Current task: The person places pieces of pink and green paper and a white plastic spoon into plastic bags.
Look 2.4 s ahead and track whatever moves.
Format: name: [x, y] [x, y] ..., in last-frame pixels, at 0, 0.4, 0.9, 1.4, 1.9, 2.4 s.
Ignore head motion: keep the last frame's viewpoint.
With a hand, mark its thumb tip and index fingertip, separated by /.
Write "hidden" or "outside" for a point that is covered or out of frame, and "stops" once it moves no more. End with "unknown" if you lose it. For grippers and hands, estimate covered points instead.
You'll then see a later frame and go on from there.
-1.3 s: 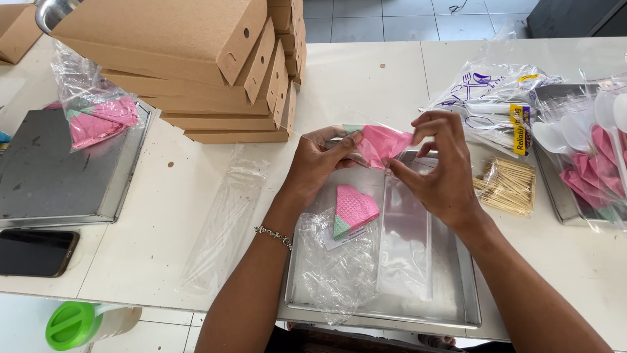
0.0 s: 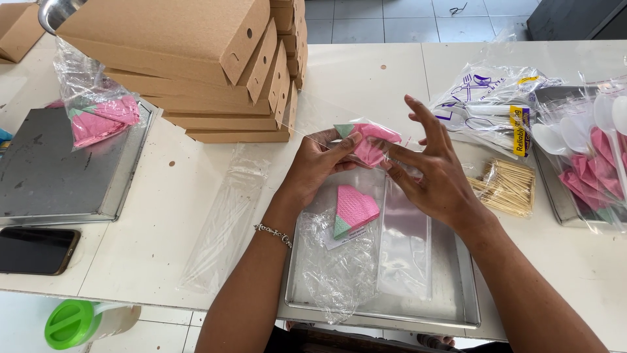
folded pink and green paper: [369, 141] [359, 134] [351, 135] [355, 138] [345, 125] [349, 126]
left hand: [361, 134]/[360, 140] [364, 145]/[361, 151] [372, 148]/[364, 164] [353, 133]/[363, 141] [340, 120]/[344, 129] [342, 124]/[342, 133]
right hand: [386, 161]/[377, 151] [381, 167]/[362, 144] [389, 168]/[367, 138] [395, 170]/[368, 145] [429, 139]/[418, 142] [464, 120]/[455, 122]

